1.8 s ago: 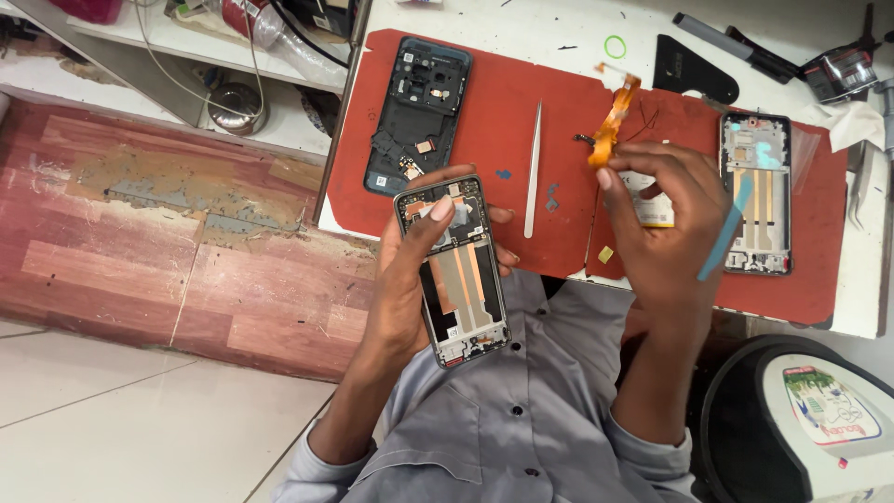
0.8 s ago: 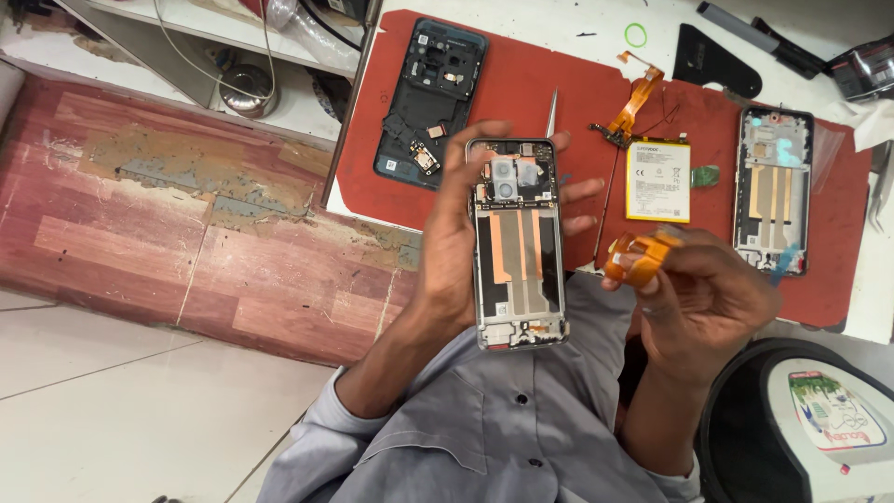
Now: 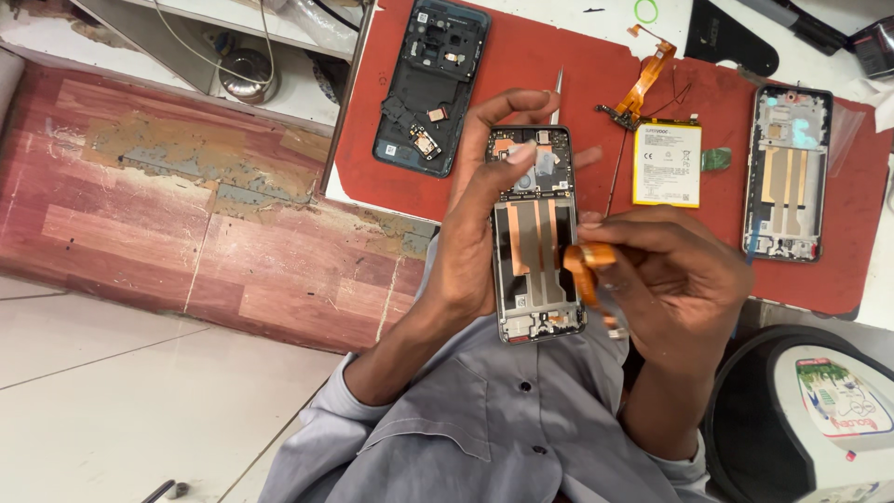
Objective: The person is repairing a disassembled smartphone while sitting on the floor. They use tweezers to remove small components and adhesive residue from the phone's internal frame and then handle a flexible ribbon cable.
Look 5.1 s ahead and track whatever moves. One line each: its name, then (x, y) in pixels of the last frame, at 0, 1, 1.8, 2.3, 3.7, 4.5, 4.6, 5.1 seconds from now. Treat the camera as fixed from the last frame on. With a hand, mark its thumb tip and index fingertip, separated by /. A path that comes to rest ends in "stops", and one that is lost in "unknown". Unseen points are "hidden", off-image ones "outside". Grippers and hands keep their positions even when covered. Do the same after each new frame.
open smartphone frame with circuit board and cameras: (535, 233) (519, 232) (509, 211) (513, 212) (526, 237) (523, 231) stops
orange flex ribbon cable: (585, 272) (587, 243) (603, 251) (617, 254) (584, 282) (568, 277) (562, 270) (553, 276)
blue plastic film strip: (751, 246) (802, 279) (816, 273) (806, 268) (762, 278) (706, 333) (693, 331) (677, 335)
left hand: (524, 158)/(533, 97) (592, 224)/(583, 212) (593, 238)/(595, 225) (577, 232)/(597, 214) (582, 285)/(582, 243) (445, 196)/(475, 94) (442, 189)/(483, 95) (444, 188)/(492, 114)
right hand: (601, 248)/(606, 221) (605, 225)/(647, 204) (637, 205)/(661, 198) (603, 221)/(643, 178) (585, 360)/(597, 256) (550, 284)/(566, 227) (543, 277)/(555, 222) (530, 282)/(540, 225)

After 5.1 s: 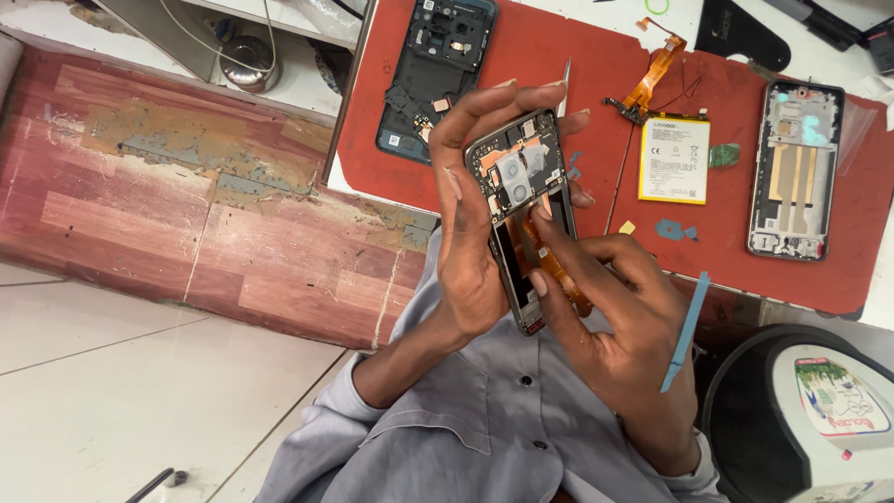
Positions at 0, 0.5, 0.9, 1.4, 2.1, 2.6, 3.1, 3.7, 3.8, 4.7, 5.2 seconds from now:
open smartphone frame with circuit board and cameras: (528, 224) (530, 222) (527, 216) (526, 214) (530, 220) (514, 242) (614, 266) (618, 297) (593, 286) (540, 243) (532, 250)
orange flex ribbon cable: (559, 271) (551, 262) (602, 262) (644, 274) (632, 286) (657, 268) (592, 209) (584, 213) (601, 205) (603, 293) (621, 277)
blue plastic film strip: (686, 333) (696, 322) (748, 315) (819, 306) (803, 352) (851, 375) (733, 336) (733, 322) (746, 334) (752, 365) (744, 387)
left hand: (450, 178)/(500, 104) (454, 176)/(507, 106) (442, 160)/(498, 103) (428, 153)/(476, 101) (439, 157)/(490, 106) (553, 228)/(567, 203) (687, 383)/(693, 295) (670, 374)/(681, 360) (666, 376)/(671, 356) (469, 183)/(532, 102) (604, 231)/(596, 228)
right hand: (535, 277)/(547, 219) (529, 278)/(554, 207) (577, 260)/(627, 210) (613, 257)/(666, 233) (617, 285)/(647, 271) (634, 274)/(673, 256) (610, 283)/(622, 234) (613, 289)/(608, 254) (628, 265)/(634, 235) (587, 288)/(607, 275) (598, 292)/(623, 259)

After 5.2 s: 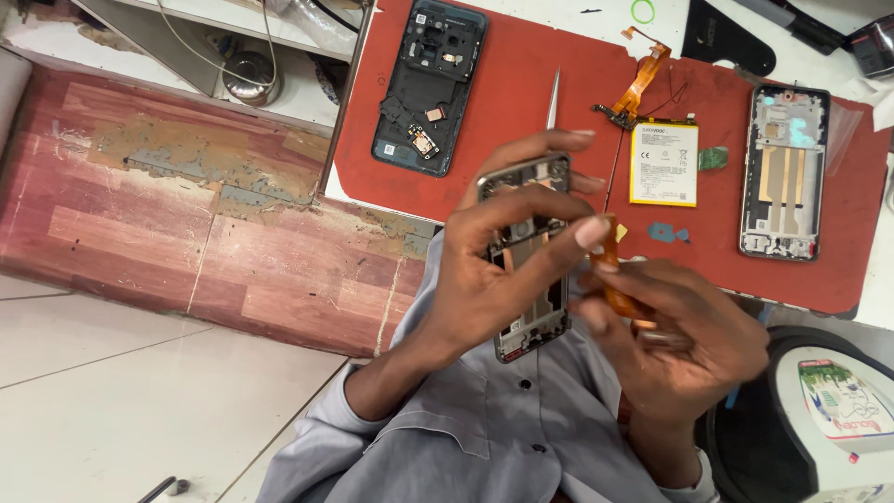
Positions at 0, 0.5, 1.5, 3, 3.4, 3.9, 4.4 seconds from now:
orange flex ribbon cable: (615, 284) (604, 256) (554, 297) (562, 292) (567, 298) stops
blue plastic film strip: (736, 390) (724, 375) (702, 349) (706, 349) (706, 349) (711, 343) (711, 343)
left hand: (597, 239)/(589, 236) (599, 241)/(589, 239) (478, 193)/(507, 112) (498, 203)/(536, 142) (510, 209)/(547, 150) (514, 209)/(559, 149) (503, 198)/(551, 143)
right hand: (592, 298)/(616, 266) (587, 249)/(622, 238) (534, 289)/(551, 247) (541, 293)/(556, 236) (541, 288)/(554, 239) (543, 288)/(558, 239) (547, 291)/(563, 236)

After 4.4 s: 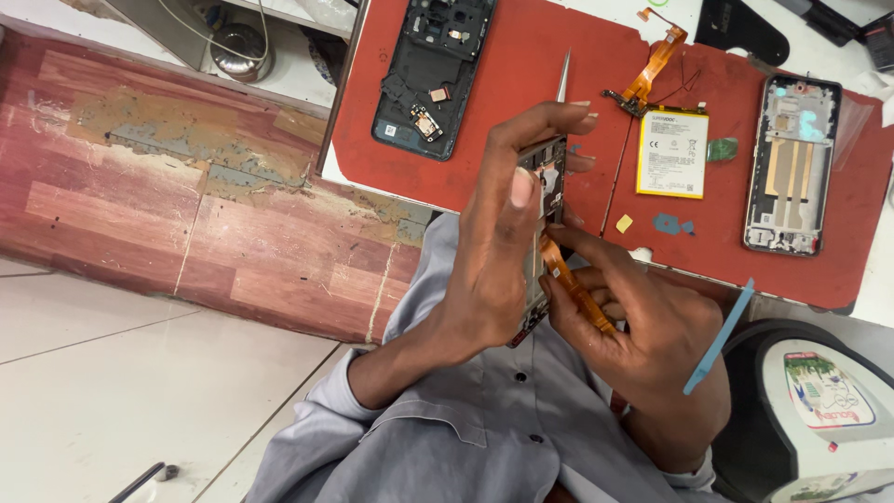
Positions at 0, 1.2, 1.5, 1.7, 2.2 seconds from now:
open smartphone frame with circuit board and cameras: (541, 238) (543, 222) (525, 227) (516, 238) (518, 241)
orange flex ribbon cable: (576, 289) (565, 290) (531, 260) hidden hidden
blue plastic film strip: (719, 337) (694, 349) (677, 345) (660, 344) (688, 342)
left hand: (517, 182)/(565, 126) (518, 194)/(542, 116) (485, 192)/(524, 108) (463, 175)/(509, 104) (465, 163)/(509, 108)
right hand: (551, 281)/(570, 225) (533, 291)/(557, 225) (534, 292)/(541, 227) (531, 296)/(531, 226) (553, 293)/(540, 255)

